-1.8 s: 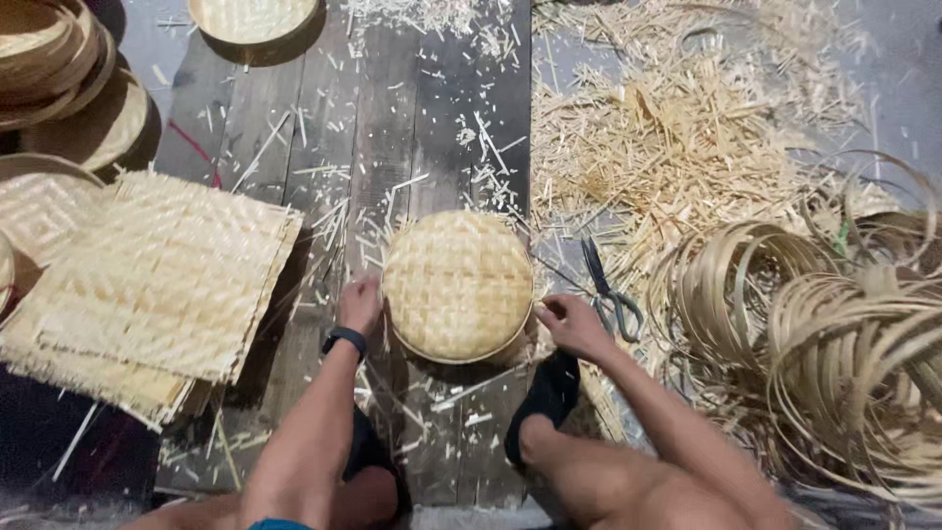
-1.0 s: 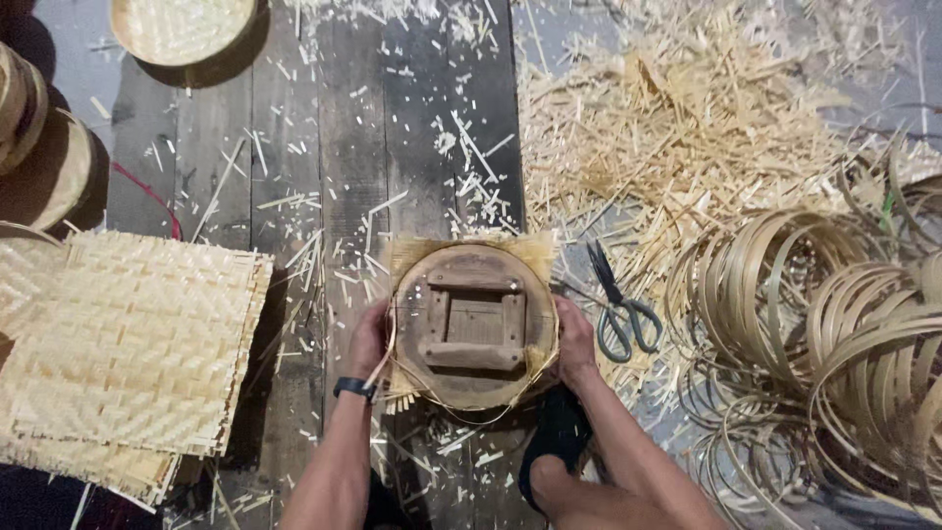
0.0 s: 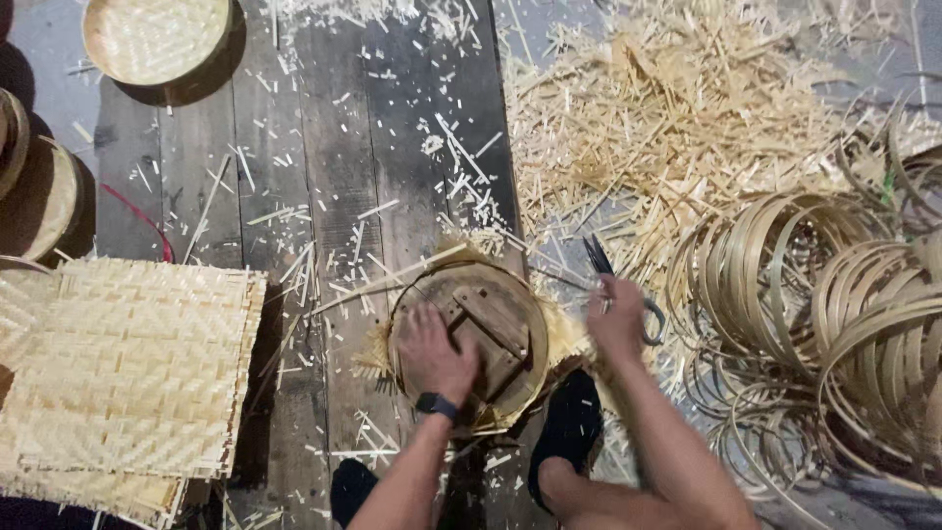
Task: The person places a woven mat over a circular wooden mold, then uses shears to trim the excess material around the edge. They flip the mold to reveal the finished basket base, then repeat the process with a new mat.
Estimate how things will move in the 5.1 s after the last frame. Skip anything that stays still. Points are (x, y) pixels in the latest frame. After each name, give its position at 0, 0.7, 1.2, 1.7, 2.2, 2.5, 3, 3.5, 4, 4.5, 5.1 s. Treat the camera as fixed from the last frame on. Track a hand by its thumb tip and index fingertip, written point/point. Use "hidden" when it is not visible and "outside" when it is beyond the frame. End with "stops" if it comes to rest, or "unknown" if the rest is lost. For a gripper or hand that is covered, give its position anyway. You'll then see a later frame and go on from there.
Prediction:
round wooden mold: (468, 342) (455, 322) (454, 325) (458, 328) (455, 336) (450, 336) (448, 333) (450, 335) (451, 343) (446, 346) (443, 338)
metal shears: (615, 290) (589, 347) (563, 310) (544, 293) (531, 284) (558, 299) (556, 300) (554, 303) (543, 300) (538, 295) (519, 288)
woven bamboo basket base with rim: (468, 342) (455, 323) (454, 325) (458, 330) (454, 337) (450, 337) (447, 335) (450, 336) (451, 343) (446, 346) (443, 338)
left hand: (467, 331)/(430, 300) (509, 333)/(468, 280) (509, 335)/(471, 282) (503, 354)/(482, 290) (488, 371)/(491, 305) (475, 380)/(493, 322) (498, 344)/(453, 307) (494, 370)/(466, 316) (483, 392)/(469, 325) (464, 396)/(471, 338) (502, 347)/(455, 295)
right hand: (588, 297)/(598, 282) (594, 364)/(603, 344) (557, 319)/(574, 308) (557, 308)/(569, 295) (546, 304)/(565, 291) (568, 317)/(579, 301) (558, 313)/(564, 296) (551, 312)/(572, 297) (548, 313)/(565, 296) (545, 311)/(565, 292) (523, 301)/(548, 291)

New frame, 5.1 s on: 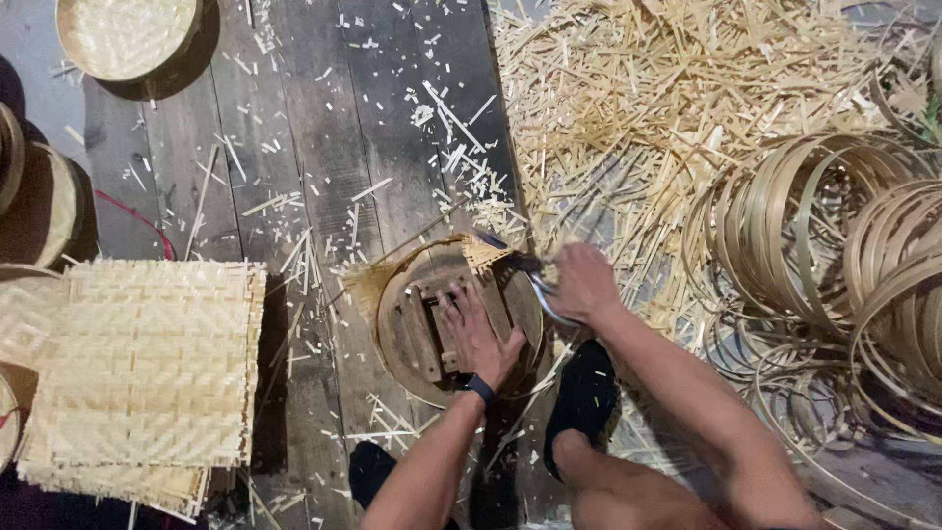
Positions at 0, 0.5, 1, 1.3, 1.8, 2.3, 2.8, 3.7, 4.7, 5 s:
round wooden mold: (459, 322) (460, 319) (463, 324) (463, 323) (460, 322) (463, 321) (466, 326) (466, 331) (479, 336) (475, 335)
metal shears: (534, 266) (528, 262) (537, 267) (562, 287) (560, 295) (565, 288) (570, 283) (548, 272) (629, 261) (629, 261)
woven bamboo basket base with rim: (459, 322) (460, 319) (462, 324) (463, 323) (460, 322) (463, 321) (466, 327) (467, 331) (479, 336) (475, 335)
left hand: (520, 328)/(468, 278) (511, 354)/(484, 287) (495, 375)/(498, 308) (477, 381)/(503, 323) (522, 342)/(477, 299) (513, 369)/(485, 309) (511, 378)/(490, 314) (474, 403)/(494, 341) (520, 258)/(512, 253) (515, 249)/(505, 249)
right hand: (540, 279)/(566, 267) (551, 280)/(572, 274) (590, 298)/(591, 264) (581, 290)/(587, 279) (573, 287)/(580, 282) (588, 290)/(590, 288) (581, 295)/(605, 274) (569, 287)/(577, 274) (542, 314)/(551, 317) (540, 312)/(549, 318)

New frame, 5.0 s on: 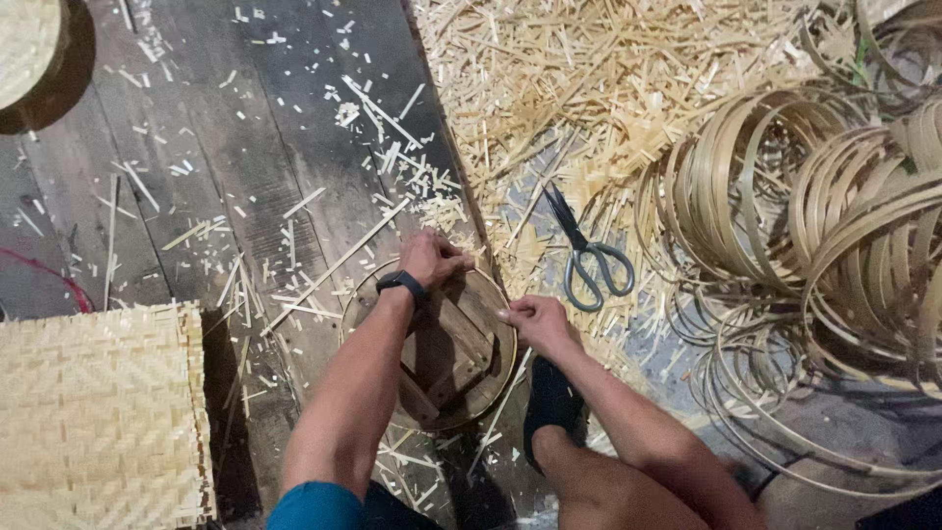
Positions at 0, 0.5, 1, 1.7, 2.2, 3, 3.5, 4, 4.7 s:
round wooden mold: (437, 347) (434, 340) (436, 335) (430, 287) (407, 295) (534, 367) (506, 306) (438, 276) (439, 272)
woven bamboo basket base with rim: (437, 347) (409, 355) (394, 368) (395, 324) (336, 377) (342, 347) (93, 64) stops
square woven bamboo mat: (96, 421) (96, 421) (96, 421) (96, 421) (96, 421) (96, 421) (96, 421) (96, 421) outside
left hand: (468, 255)/(458, 254) (360, 294)/(353, 294) (365, 371)/(362, 373) (424, 374)/(419, 379) (365, 349)/(342, 353) (367, 384)/(371, 376) (432, 301)/(423, 309) (239, 360)/(157, 367) (40, 424)/(26, 416)
right hand: (502, 315)/(512, 318) (502, 333)/(511, 327) (499, 330)/(508, 324) (508, 313)/(513, 311) (458, 319)/(467, 292) (585, 348)/(548, 333) (568, 298)/(531, 288) (516, 315)/(510, 313) (525, 322)/(519, 326)

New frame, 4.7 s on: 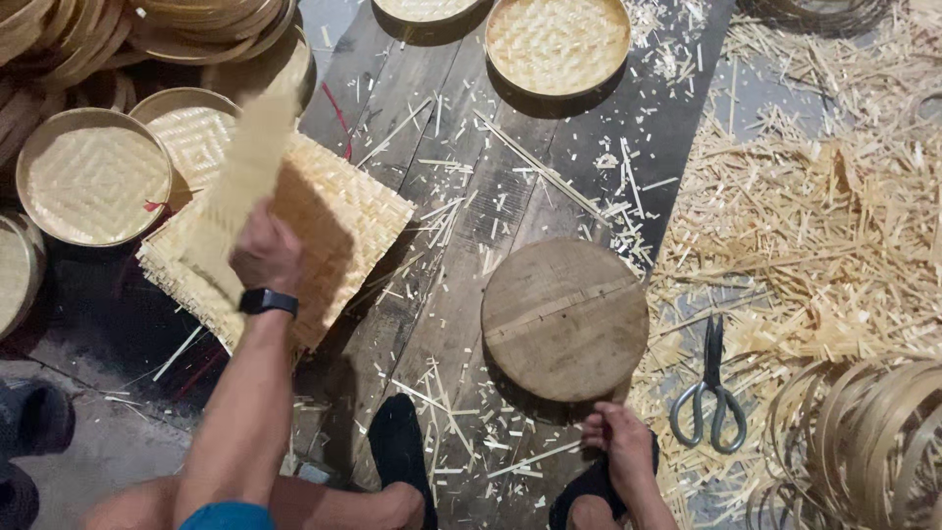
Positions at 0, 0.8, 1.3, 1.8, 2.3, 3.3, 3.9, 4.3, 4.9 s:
square woven bamboo mat: (247, 191) (551, 315) (558, 305) (569, 305) (544, 306) (524, 293) (572, 306) stops
bamboo hoop: hidden hidden hidden hidden hidden outside (746, 366) (646, 344) (619, 323)
left hand: (283, 215)/(280, 204) (475, 293)/(466, 286) (477, 292)/(465, 285) (497, 312)/(500, 313) (472, 290)/(458, 284) (502, 367)/(527, 314) (600, 235)/(625, 267) (516, 239)/(518, 268) (491, 242)/(489, 271)
right hand: (611, 408)/(599, 408) (624, 362)/(634, 363) (548, 346)/(561, 307) (545, 348)/(560, 308) (537, 348)/(553, 307) outside outside/(791, 505) (834, 379)/(819, 336) (815, 369)/(779, 400)

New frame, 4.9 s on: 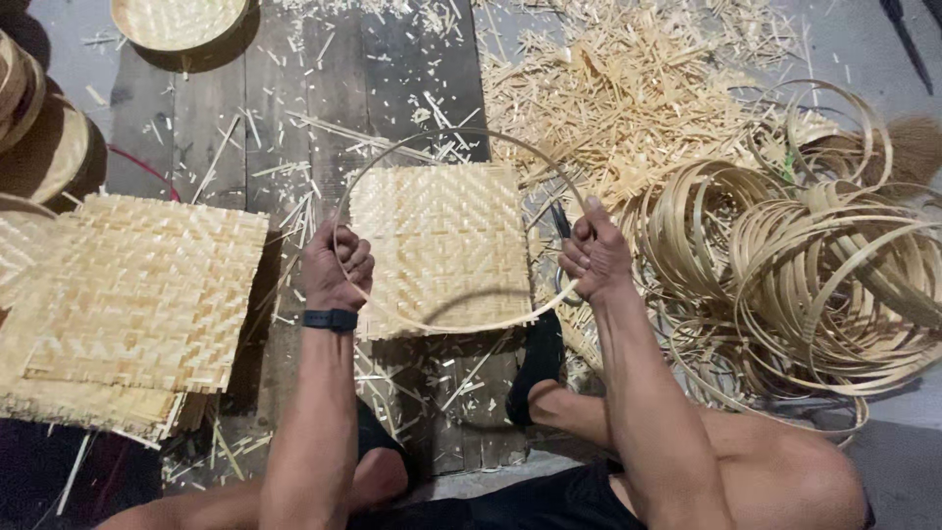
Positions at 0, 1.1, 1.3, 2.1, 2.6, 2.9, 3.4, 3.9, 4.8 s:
square woven bamboo mat: (442, 247) (442, 247) (442, 247) (442, 247) (442, 247) (448, 254) (446, 271) (444, 286) (446, 292)
bamboo hoop: (462, 230) (438, 257) (437, 258) (439, 264) (442, 252) (449, 251) (444, 257) (443, 275) (446, 281)
left hand: (331, 214)/(340, 239) (364, 270)/(357, 260) (366, 270)/(360, 261) (364, 278)/(356, 275) (376, 245)/(363, 231) (431, 183)/(431, 180) (435, 182)/(431, 193) (432, 193)/(427, 208) (369, 240)/(378, 273)
right hand: (595, 196)/(588, 231) (509, 253)/(513, 232) (506, 248)/(512, 239) (509, 254)/(515, 252) (437, 287)/(452, 240) (411, 330)/(411, 279) (453, 186)/(452, 188) (483, 205)/(486, 228) (375, 213)/(418, 224)

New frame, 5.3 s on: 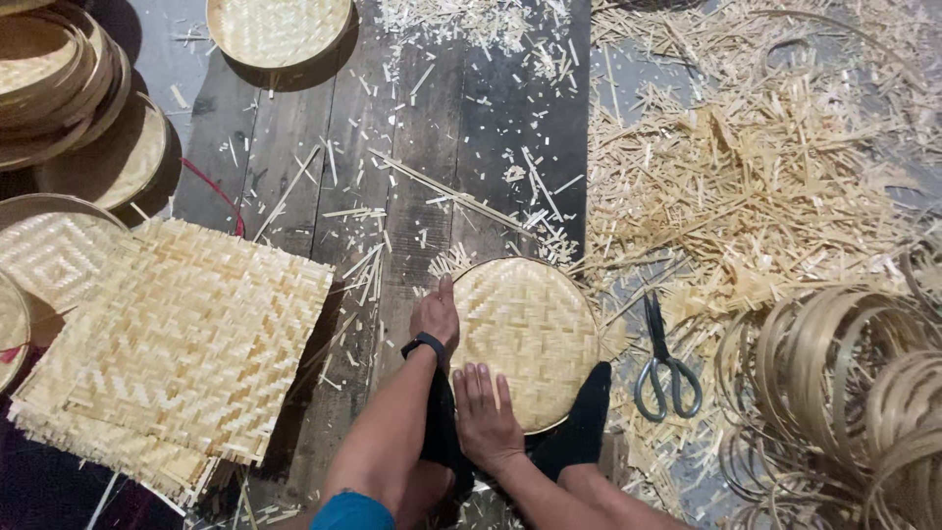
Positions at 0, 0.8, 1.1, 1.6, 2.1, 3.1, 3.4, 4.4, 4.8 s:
metal shears: (661, 359) (661, 359) (661, 359) (661, 359) (661, 359) (650, 393) (623, 368) (635, 357) (626, 350)
square woven bamboo mat: (520, 343) (513, 328) (511, 341) (532, 365) (536, 367) (522, 352) (515, 356) (521, 355) (523, 359)
bamboo hoop: (520, 344) (515, 335) (515, 344) (537, 366) (544, 366) (532, 353) (524, 357) (529, 357) (532, 361)
left hand: (446, 276)/(444, 299) (438, 315)/(427, 319) (428, 314)/(439, 318) (450, 317)/(455, 317) (509, 373)/(476, 328) (583, 380)/(541, 324) (591, 344)/(524, 324) (587, 393)/(545, 337) (572, 420)/(552, 351)
right hand: (458, 409)/(461, 372) (623, 383)/(629, 363) (606, 331)/(582, 331) (638, 343)/(613, 336) (566, 365)/(575, 320) (647, 418)/(650, 403) (624, 393)/(645, 383) (628, 367)/(642, 370) (636, 365)/(642, 363)

